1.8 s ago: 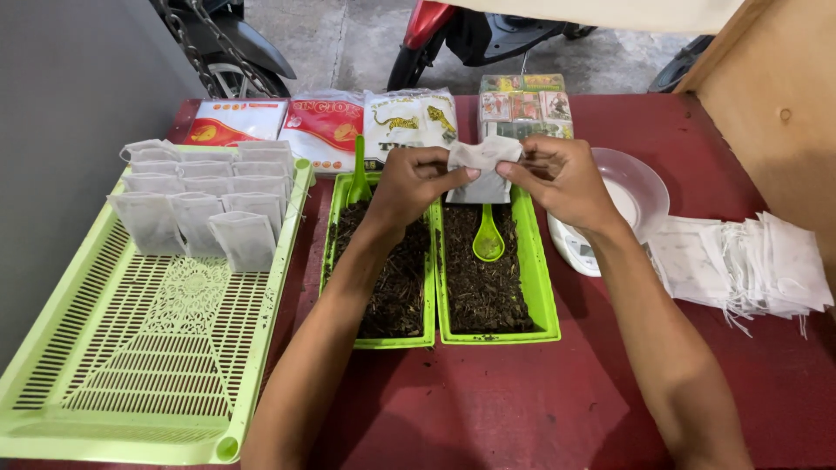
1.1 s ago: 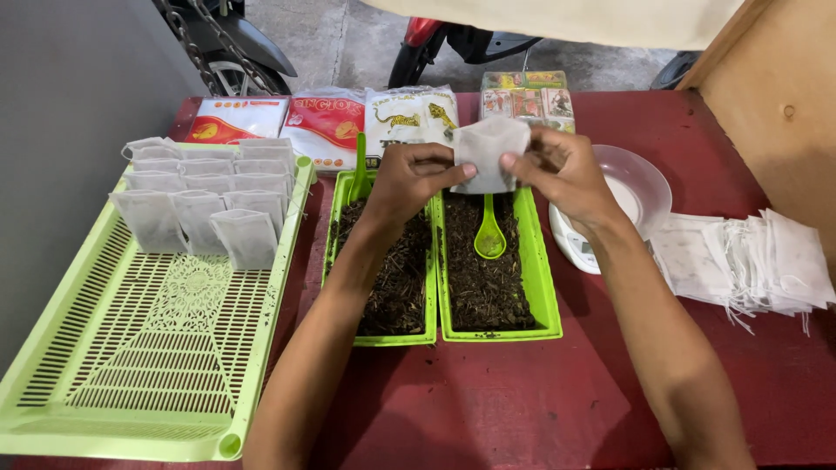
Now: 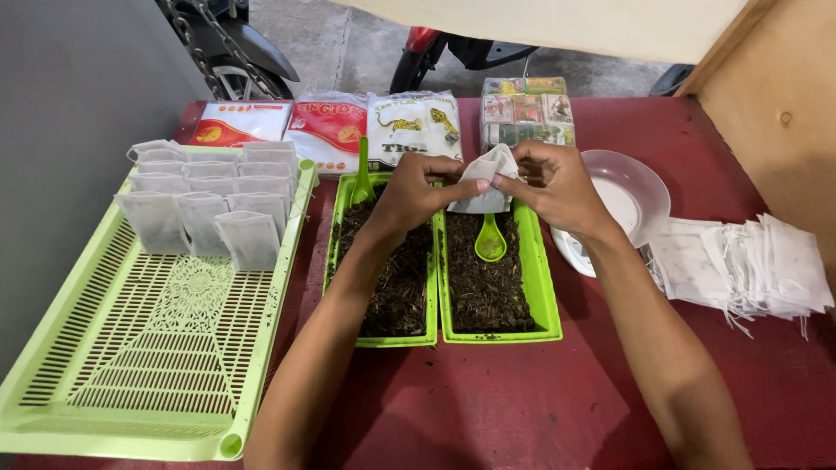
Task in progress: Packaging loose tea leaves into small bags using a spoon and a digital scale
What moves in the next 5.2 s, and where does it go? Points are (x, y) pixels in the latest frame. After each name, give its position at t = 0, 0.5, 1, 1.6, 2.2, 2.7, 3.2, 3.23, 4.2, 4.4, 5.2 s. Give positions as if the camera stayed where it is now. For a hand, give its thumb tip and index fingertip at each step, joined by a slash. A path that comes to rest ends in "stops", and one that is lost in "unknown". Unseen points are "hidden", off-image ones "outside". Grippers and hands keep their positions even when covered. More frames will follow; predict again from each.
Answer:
white filter bag filled with tea leaves: (485, 181) (485, 182) (485, 183) (480, 177) (486, 171) (485, 174) (489, 174) (489, 174) (487, 170) (483, 176) (520, 170)
left hand: (486, 187)/(482, 172) (489, 188)/(484, 174) (489, 188)/(486, 181) (472, 170)/(473, 165) (476, 179)/(474, 167) (473, 180)/(472, 168) (477, 182)/(473, 171) (477, 183)/(474, 171) (472, 180)/(467, 167) (472, 181)/(456, 170) (507, 181)/(502, 172)
right hand: (493, 182)/(501, 175) (490, 182)/(500, 176) (494, 181)/(502, 177) (497, 175)/(502, 185) (505, 177)/(508, 178) (512, 180)/(513, 182) (516, 179)/(513, 181) (515, 179)/(511, 178) (515, 175)/(514, 172) (505, 183)/(510, 181) (549, 167)/(543, 167)

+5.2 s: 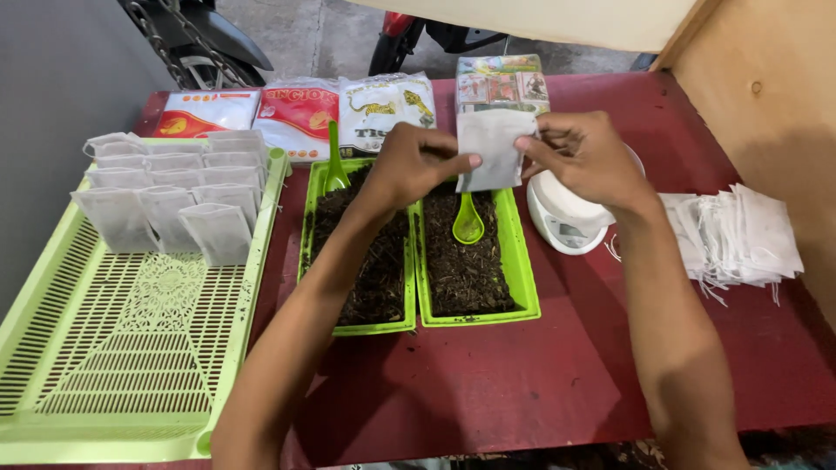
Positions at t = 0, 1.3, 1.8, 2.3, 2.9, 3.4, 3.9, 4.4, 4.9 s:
white filter bag filled with tea leaves: (492, 150) (596, 172) (586, 179) stops
left hand: (479, 161)/(474, 153) (577, 170)/(570, 164) (565, 176)/(560, 176) (552, 178)/(552, 176) (564, 180)/(558, 183) (546, 161)/(545, 151) (543, 161)/(534, 161) (542, 160)/(533, 165) (551, 157)/(552, 133)
right hand: (521, 145)/(515, 145) (619, 185)/(623, 181) (613, 187)/(613, 182) (612, 181)/(611, 176) (612, 184)/(609, 176) (629, 178)/(643, 152) (640, 182)/(645, 158) (635, 187)/(645, 161) (610, 235)/(625, 167)

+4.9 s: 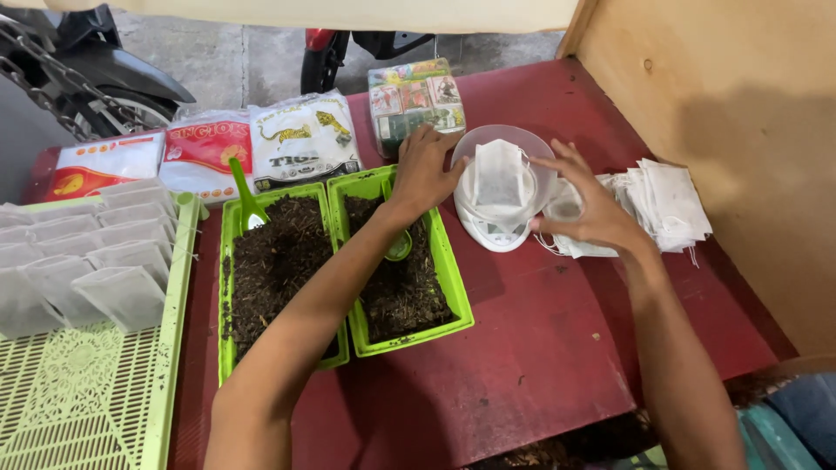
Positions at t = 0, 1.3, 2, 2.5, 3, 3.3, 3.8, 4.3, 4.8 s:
left hand: (466, 161)/(463, 137) (464, 163)/(466, 131) (480, 167)/(478, 167) (482, 175)/(485, 168) (487, 172)/(490, 165) (478, 167)/(477, 160) (478, 151)/(479, 143) (480, 154)/(478, 149) (484, 145)/(485, 139)
right hand: (527, 230)/(530, 162) (513, 244)/(513, 153) (532, 175)/(534, 158) (521, 174)/(522, 169) (529, 170)/(531, 160) (527, 178)/(531, 146) (525, 157)/(527, 151) (528, 158)/(531, 153) (541, 149)/(543, 141)

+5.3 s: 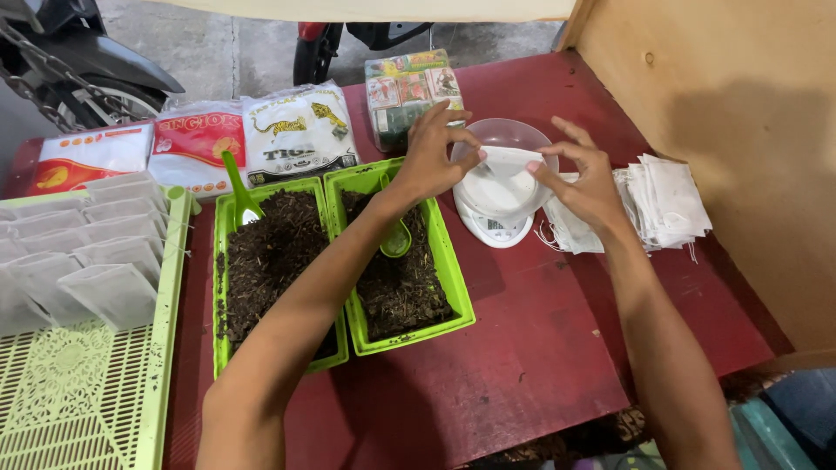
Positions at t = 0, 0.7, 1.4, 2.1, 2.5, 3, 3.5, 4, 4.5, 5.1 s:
left hand: (481, 158)/(480, 150) (487, 165)/(483, 159) (492, 170)/(484, 163) (502, 170)/(490, 163) (504, 167)/(493, 161) (502, 164)/(497, 156) (499, 160)/(496, 154) (499, 152)/(490, 158) (504, 149)/(496, 152) (493, 160)/(488, 153)
right hand: (529, 170)/(535, 153) (533, 157)/(535, 159) (521, 171)/(534, 169) (518, 168)/(521, 163) (515, 170)/(519, 161) (515, 165)/(516, 157) (517, 162)/(517, 160) (524, 160)/(530, 165) (533, 149)/(529, 145) (539, 151)/(544, 158)

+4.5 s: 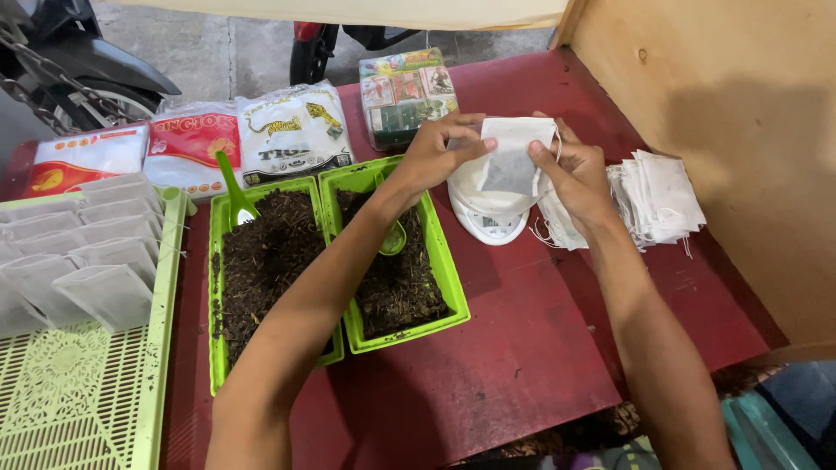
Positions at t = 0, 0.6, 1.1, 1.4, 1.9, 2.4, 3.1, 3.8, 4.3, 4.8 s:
white filter bag filled with tea leaves: (513, 157) (513, 156) (498, 165) (495, 166) (496, 164) (496, 164) (495, 163) (495, 163) (493, 163) (500, 149)
left hand: (498, 147)/(490, 151) (488, 159)/(483, 152) (477, 166)/(475, 166) (477, 164)/(474, 153) (489, 176)/(494, 169) (484, 169)/(487, 161) (465, 146)/(467, 144) (472, 150)/(466, 146) (473, 153)/(473, 153) (474, 148)/(473, 142)
right hand: (527, 148)/(523, 144) (533, 150)/(539, 156) (522, 162)/(528, 160) (526, 162)/(535, 143) (512, 184)/(511, 169) (523, 172)/(523, 158) (566, 152)/(564, 146) (588, 138)/(577, 138) (515, 156)/(517, 155) (524, 157)/(532, 150)

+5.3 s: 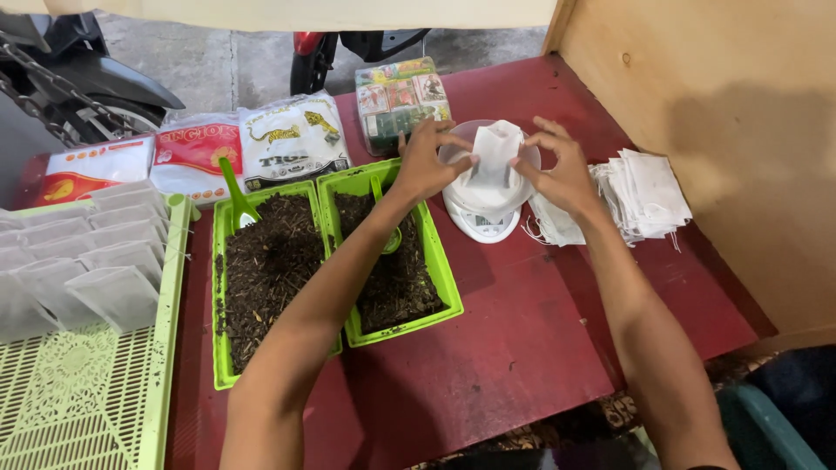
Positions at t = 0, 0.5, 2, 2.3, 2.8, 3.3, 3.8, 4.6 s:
white filter bag filled with tea leaves: (494, 154) (492, 144) (23, 286) (12, 317) (61, 314) (58, 310) (55, 318) (70, 300)
left hand: (471, 162)/(472, 151) (488, 158)/(484, 129) (45, 315)/(24, 265) (25, 343)/outside (70, 341)/(47, 305) (73, 336)/(42, 325) (36, 319)/(32, 316) (111, 308)/(106, 307)
right hand: (515, 164)/(522, 151) (508, 146)/(514, 143) (37, 252)/(28, 245) (43, 285)/(27, 275) (60, 290)/(51, 284) (47, 293)/(58, 288) (55, 289)/(61, 283) (57, 281)/(67, 274)

